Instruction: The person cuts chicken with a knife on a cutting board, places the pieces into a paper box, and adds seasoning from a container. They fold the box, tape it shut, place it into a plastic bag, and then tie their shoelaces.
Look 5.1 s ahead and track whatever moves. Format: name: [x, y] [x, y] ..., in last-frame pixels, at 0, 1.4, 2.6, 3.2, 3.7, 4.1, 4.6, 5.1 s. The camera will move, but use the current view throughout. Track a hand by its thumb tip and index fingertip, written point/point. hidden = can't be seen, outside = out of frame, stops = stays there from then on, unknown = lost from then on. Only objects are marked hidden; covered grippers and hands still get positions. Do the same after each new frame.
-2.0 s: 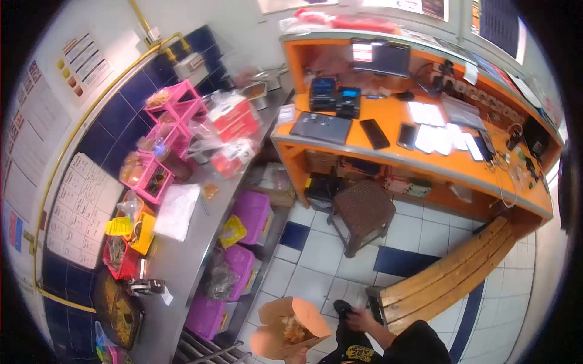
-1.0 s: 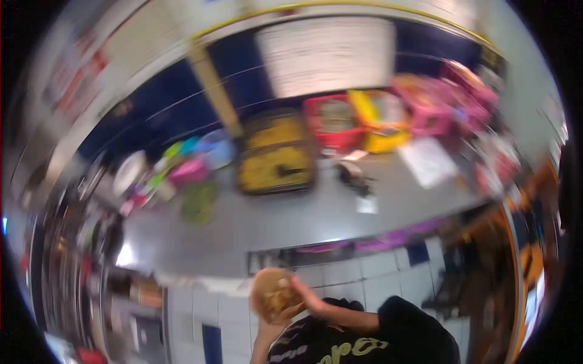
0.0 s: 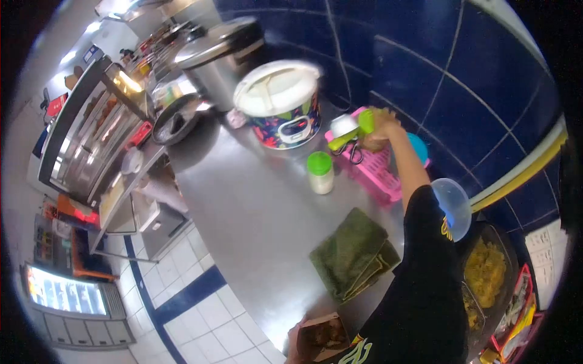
green seasoning container: [373, 136] outside [245, 301] [241, 291] [239, 297] [223, 301] outside outside
round green lid: [367, 121] outside [297, 265] stops
squeeze bottle with green cap: [321, 173] [321, 173] [391, 164] [374, 149] stops
green and grey measuring spoon: [343, 139] [343, 139] [343, 139] [343, 139] [346, 137] [331, 165] outside outside
left hand: [317, 322]/[319, 316] outside/[268, 346] [217, 306]/[242, 272] [214, 296]/[236, 261] [210, 302]/[236, 270] [192, 313]/[212, 271] outside/[241, 363] outside
right hand: [368, 139]/[374, 108] outside/[259, 356] [375, 159]/[404, 157] [363, 154]/[384, 149] [342, 136]/[353, 123] [358, 215]/[352, 193] outside outside

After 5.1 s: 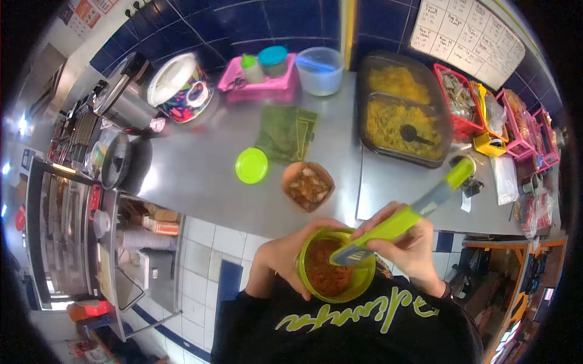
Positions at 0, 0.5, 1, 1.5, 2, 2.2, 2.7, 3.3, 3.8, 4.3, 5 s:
green seasoning container: [336, 265] [389, 279] [398, 279] [374, 270] [263, 248] [244, 242] [246, 229] [255, 219] [284, 231] [297, 251] [315, 257]
green and grey measuring spoon: [401, 218] [420, 269] [414, 244] [400, 214] [348, 155] [342, 147] [349, 173] [344, 170] [330, 189] [330, 243] [311, 230]
left hand: [305, 302]/[341, 227] [367, 313]/[394, 242] [376, 310]/[400, 242] [355, 305]/[368, 233] [276, 278]/[242, 229] [255, 267]/[220, 224] [253, 255]/[222, 210] [268, 251]/[228, 201] [286, 270]/[261, 203] [289, 285]/[285, 216] [302, 288]/[310, 224]
right hand: [375, 237]/[376, 223] [405, 283]/[407, 274] [414, 268]/[412, 262] [405, 214]/[398, 210] [343, 153]/[342, 151] [330, 150]/[330, 147] [336, 175]/[339, 172] [333, 174]/[334, 170] [308, 197]/[309, 190] [314, 256]/[304, 245] [311, 252]/[306, 242]

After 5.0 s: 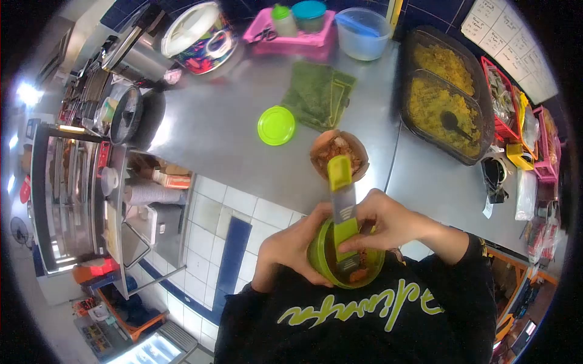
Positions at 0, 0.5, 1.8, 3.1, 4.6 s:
green seasoning container: [346, 252] [340, 251] [331, 235] [265, 168] [265, 168]
green and grey measuring spoon: [344, 218] [375, 247] [365, 198] [392, 129] [392, 137]
left hand: [326, 285]/[344, 211] [321, 286]/[340, 209] [315, 270]/[320, 196] [358, 170]/[334, 138] [346, 175]/[318, 157]
right hand: [346, 251]/[340, 236] [356, 254]/[357, 248] [361, 200]/[356, 195] [394, 123]/[390, 123] [389, 138]/[388, 137]

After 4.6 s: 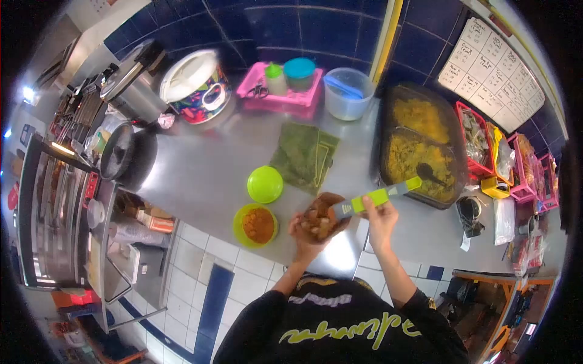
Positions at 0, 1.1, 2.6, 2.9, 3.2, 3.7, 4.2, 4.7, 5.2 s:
brown paper food box: [322, 219] [323, 219] [324, 217] [317, 211] [310, 215] [309, 208] [305, 206] [322, 219] [316, 216]
round green lid: [265, 185] [265, 185] [265, 185] [265, 185] [265, 185] [265, 185] [265, 185] [255, 190] [237, 196]
green and grey measuring spoon: [372, 198] [372, 207] [373, 203] [368, 193] [320, 114] [276, 38] [289, 74] stops
left hand: [330, 231]/[304, 216] [330, 235]/[298, 216] [332, 229]/[298, 211] [325, 231]/[298, 211] [322, 230]/[290, 213] [317, 229]/[291, 212] [303, 224]/[298, 206] [326, 239]/[304, 215] [236, 262]/[231, 253]
right hand: [369, 200]/[368, 199] [360, 207]/[362, 207] [368, 205]/[368, 201] [371, 191]/[368, 188] [321, 115]/[316, 114] [267, 46]/[269, 43] [290, 78]/[294, 72] [259, 200]/[236, 184] [245, 216]/[214, 186]

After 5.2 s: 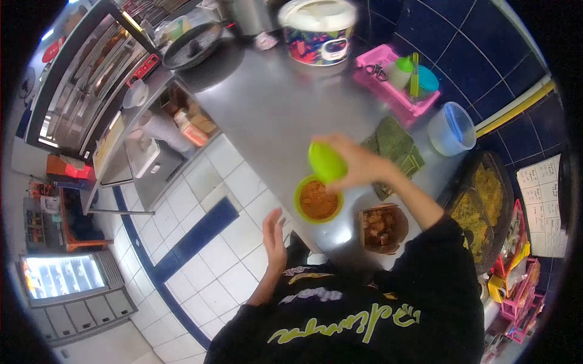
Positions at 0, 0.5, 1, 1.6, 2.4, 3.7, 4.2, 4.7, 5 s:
brown paper food box: [383, 228] [383, 228] [383, 228] [386, 227] [447, 292] [456, 301] stops
green seasoning container: [319, 199] [310, 207] [370, 128] [431, 69] [440, 78] stops
round green lid: [326, 161] [310, 201] [388, 124] [440, 59] [451, 72] stops
thin dark pen: hidden hidden hidden hidden [490, 345] hidden hidden [457, 327] [459, 317]
left hand: [283, 225]/[281, 212] [300, 196]/[302, 183] [301, 182]/[301, 170] [382, 244]/[382, 209] [436, 305]/[446, 284] [452, 310]/[459, 296] [445, 330]/[455, 325] [440, 328]/[448, 321] [440, 328]/[446, 321]
right hand: [331, 189]/[316, 140] [311, 225]/[297, 185] [377, 133]/[404, 95] [441, 73]/[456, 70] [464, 318]/[466, 311] [467, 342]/[471, 346] [464, 340]/[469, 342] [456, 329]/[455, 326] [456, 321]/[457, 318]

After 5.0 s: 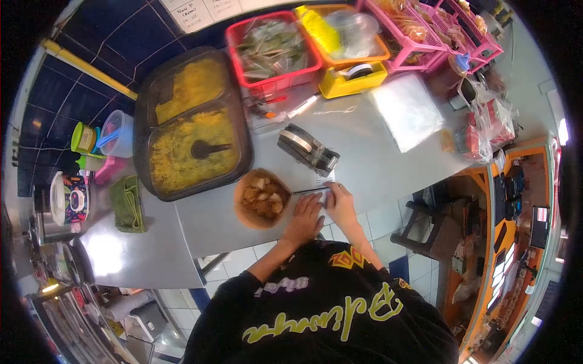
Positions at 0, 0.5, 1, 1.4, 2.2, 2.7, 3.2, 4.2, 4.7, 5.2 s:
brown paper food box: [262, 198] [262, 198] [262, 198] [262, 198] [263, 198] [266, 193] [276, 197] [281, 211] [282, 209] [283, 206]
thin dark pen: [311, 190] [376, 177] [340, 192] [335, 195] [345, 159] stops
left hand: [323, 218]/[320, 204] [322, 219]/[320, 205] [321, 218]/[317, 211] [320, 218]/[318, 209] [233, 195]/[236, 191] [253, 217]/[248, 190] [274, 216]/[274, 197] [278, 214]/[274, 208] [278, 211]/[273, 207] [281, 214]/[278, 211]
right hand: [331, 188]/[328, 183] [351, 190]/[352, 180] [328, 189]/[330, 187] [331, 189]/[331, 189] [273, 209]/[278, 202] [265, 220]/[269, 204] [296, 203]/[292, 186] [286, 210]/[287, 205] [285, 213]/[285, 209] [284, 214]/[288, 212]

